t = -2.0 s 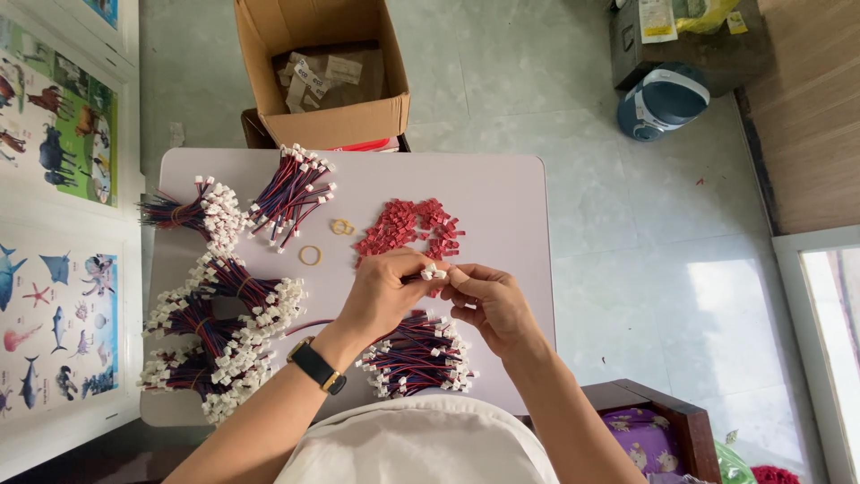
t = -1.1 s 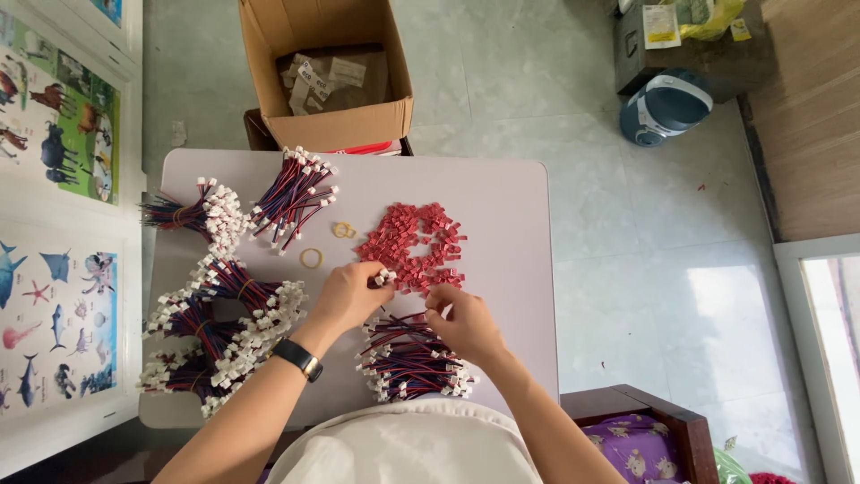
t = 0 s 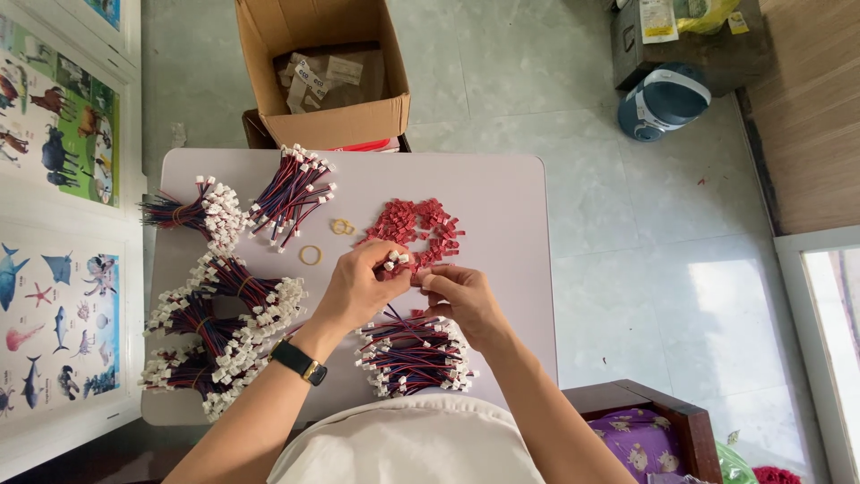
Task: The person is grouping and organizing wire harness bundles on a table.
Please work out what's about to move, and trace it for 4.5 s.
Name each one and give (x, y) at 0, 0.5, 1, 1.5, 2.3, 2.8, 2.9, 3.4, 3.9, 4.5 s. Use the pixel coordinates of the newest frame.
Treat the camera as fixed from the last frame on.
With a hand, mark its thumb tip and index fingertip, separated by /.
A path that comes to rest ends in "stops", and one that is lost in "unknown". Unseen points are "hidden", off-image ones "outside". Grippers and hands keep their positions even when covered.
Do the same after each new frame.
bunch of red and blue wires with white connectors: (390, 265) (401, 274) (405, 278) (397, 278) (367, 249) (370, 253) (367, 249) (399, 268) (397, 268) (415, 286)
single wire with white connectors: hidden hidden hidden hidden (395, 318) (391, 304) (382, 302) hidden hidden hidden
left hand: (414, 275)/(409, 264) (420, 283)/(422, 275) (420, 287)/(430, 275) (407, 283)/(413, 271) (378, 261)/(363, 264) (380, 264)/(370, 266) (388, 273)/(382, 268) (410, 282)/(410, 276) (414, 280)/(408, 285) (428, 295)/(428, 288)
right hand: (422, 278)/(419, 278) (432, 276)/(428, 281) (430, 271)/(427, 283) (423, 266)/(418, 276) (418, 325)/(417, 315) (412, 284)/(414, 285) (406, 280)/(407, 281) (416, 276)/(411, 276) (423, 278)/(419, 284) (437, 285)/(433, 292)

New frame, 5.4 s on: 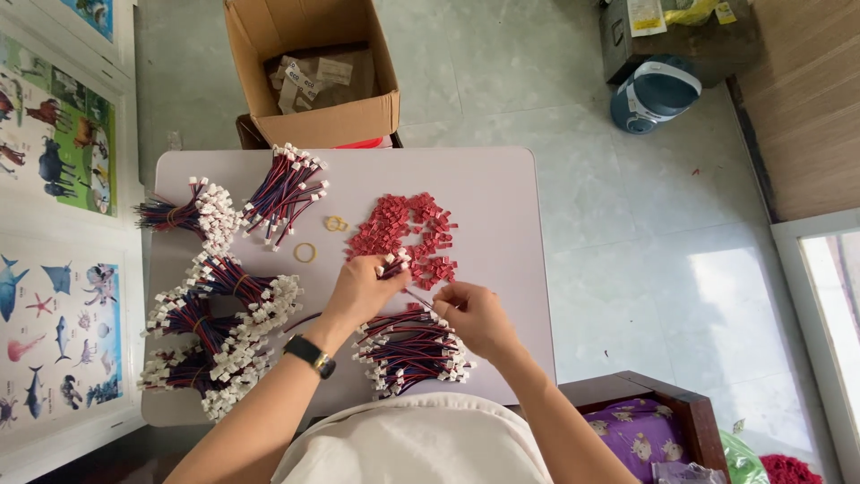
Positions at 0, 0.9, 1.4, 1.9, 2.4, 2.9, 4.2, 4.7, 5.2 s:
bunch of red and blue wires with white connectors: (392, 265) (408, 278) (416, 280) (398, 266) (402, 255) (419, 274) (415, 267) (415, 262) (385, 245)
single wire with white connectors: hidden hidden hidden (427, 334) (415, 300) hidden hidden hidden hidden
left hand: (411, 275)/(391, 291) (425, 290)/(426, 284) (432, 291)/(430, 290) (401, 285)/(395, 276) (421, 274)/(404, 280) (431, 282)/(434, 281) (436, 276)/(438, 269) (437, 271)/(432, 272) (392, 258)/(388, 276)
right hand: (438, 309)/(438, 305) (443, 274)/(438, 283) (444, 283)/(440, 293) (455, 343)/(464, 340) (441, 293)/(442, 288) (443, 281)/(448, 272) (445, 258)/(439, 264) (443, 256)/(436, 264) (438, 309)/(440, 309)

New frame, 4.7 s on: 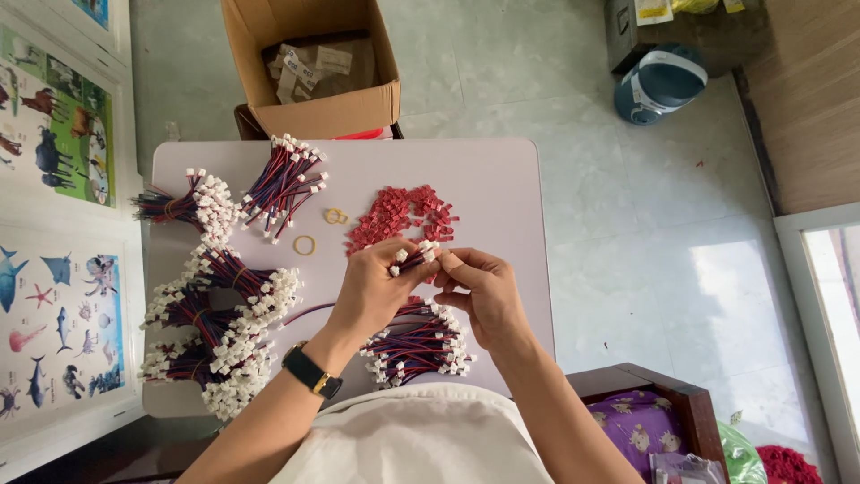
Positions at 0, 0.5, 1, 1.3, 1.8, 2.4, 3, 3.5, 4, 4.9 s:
bunch of red and blue wires with white connectors: (413, 258) (383, 242) (404, 268) (393, 262) (414, 256) (419, 265) (427, 267) (420, 291) (401, 257) (422, 283)
single wire with white connectors: hidden hidden (414, 310) (420, 317) (422, 290) hidden hidden hidden hidden hidden
single wire with white connectors: hidden hidden hidden hidden hidden hidden hidden (430, 319) (416, 302) hidden
left hand: (435, 268)/(431, 269) (389, 255)/(386, 273) (394, 277)/(394, 272) (403, 276)/(396, 266) (433, 271)/(420, 284) (427, 270)/(432, 266) (447, 270)/(442, 275) (417, 305)/(417, 293) (416, 278)/(410, 275) (448, 298)/(432, 309)
right hand: (442, 252)/(435, 260) (437, 306)/(439, 305) (446, 315)/(448, 313) (442, 311)/(448, 301) (445, 281)/(451, 273) (449, 269)/(447, 267) (458, 252)/(448, 264) (457, 320)/(459, 313) (450, 299)/(445, 294) (447, 289)/(441, 299)

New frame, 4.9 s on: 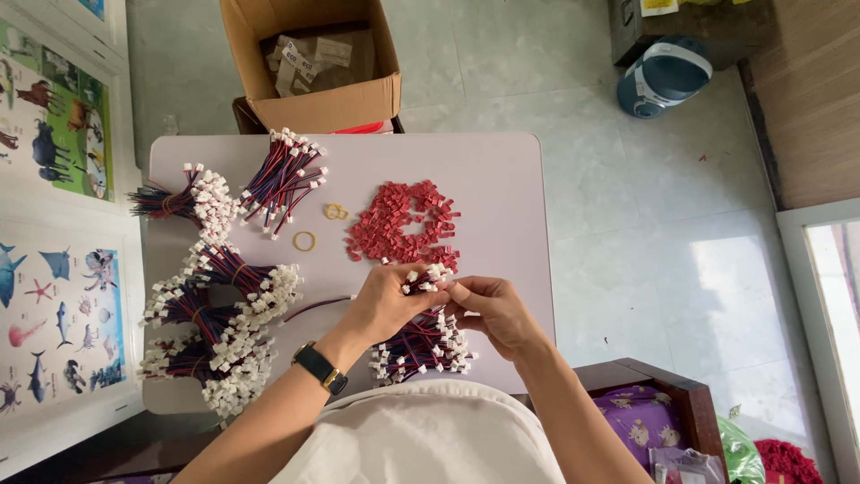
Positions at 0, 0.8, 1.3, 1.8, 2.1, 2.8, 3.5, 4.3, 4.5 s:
bunch of red and blue wires with white connectors: (423, 280) (370, 239) (409, 258) (417, 243) (409, 239) (407, 248) (406, 246) (420, 264) (421, 264)
left hand: (450, 295)/(433, 306) (385, 253)/(375, 250) (398, 271)/(396, 260) (426, 255)/(416, 253) (425, 256)/(426, 262) (424, 258)/(416, 271) (439, 263)/(432, 269) (432, 272)/(430, 270) (441, 276)/(431, 278)
right hand: (449, 285)/(443, 295) (444, 306)/(441, 301) (435, 313)/(437, 306) (446, 292)/(441, 291) (433, 274)/(430, 270) (433, 274)/(429, 266) (438, 275)/(435, 268) (443, 267)/(438, 274) (444, 268)/(439, 274)

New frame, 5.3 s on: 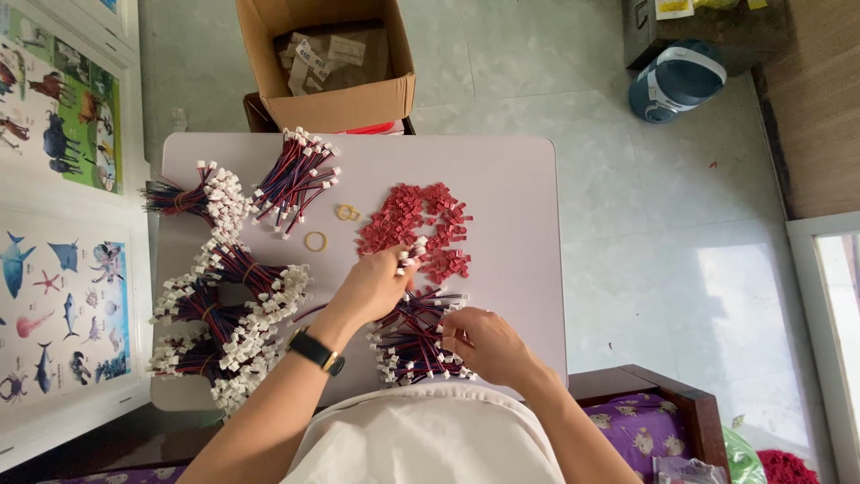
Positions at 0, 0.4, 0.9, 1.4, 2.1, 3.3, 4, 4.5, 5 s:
bunch of red and blue wires with white connectors: (408, 255) (423, 263) (415, 245) (426, 238) (445, 234) (433, 247) (382, 216) (367, 206) (467, 189)
single wire with white connectors: hidden (416, 309) (410, 289) (424, 288) (430, 285) (424, 282) hidden hidden hidden
single wire with white connectors: hidden hidden hidden hidden hidden hidden hidden (417, 301) (433, 293)
left hand: (412, 270)/(417, 275) (415, 273)/(413, 263) (435, 259)/(413, 270) (422, 253)/(415, 248) (436, 243)/(431, 240) (457, 260)/(447, 259) (400, 230)/(392, 244) (391, 209)/(372, 230) (452, 200)/(446, 199)
right hand: (445, 343)/(446, 338) (442, 302)/(440, 299) (434, 265)/(429, 266) (455, 287)/(451, 281) (462, 272)/(458, 273) (460, 259)/(452, 259) (449, 307)/(448, 301) (452, 308)/(451, 297) (467, 292)/(458, 286)

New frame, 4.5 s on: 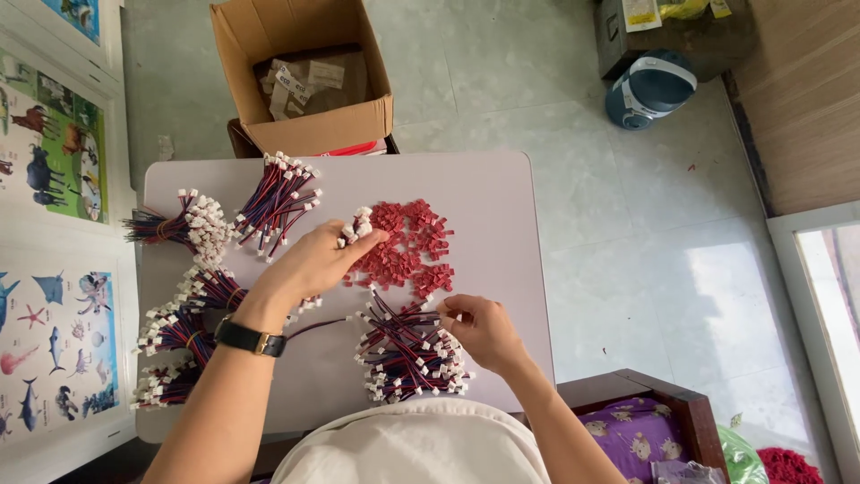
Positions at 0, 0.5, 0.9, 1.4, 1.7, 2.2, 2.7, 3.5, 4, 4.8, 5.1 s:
bunch of red and blue wires with white connectors: (355, 229) (456, 205) (452, 226) (433, 274) (435, 276) (438, 281) (433, 233) (440, 254) (446, 287) (444, 282) (442, 280)
single wire with white connectors: (410, 319) (424, 311) (434, 293) (426, 306) hidden hidden hidden hidden hidden hidden hidden
left hand: (377, 231)/(360, 251) (442, 217)/(437, 215) (457, 245)/(449, 249) (448, 290)/(433, 298) (449, 290)/(436, 299) (453, 292)/(448, 283) (447, 254)/(431, 249) (461, 274)/(450, 280) (457, 302)/(448, 302) (460, 291)/(448, 301) (461, 286)/(449, 296)
right hand: (444, 324)/(444, 313) (458, 309)/(449, 303) (464, 272)/(458, 276) (458, 292)/(455, 284) (459, 285)/(453, 291) (462, 283)/(454, 288) (457, 326)/(453, 318) (470, 311)/(467, 308) (467, 293)/(473, 283) (467, 286)/(459, 294) (465, 282)/(456, 288)

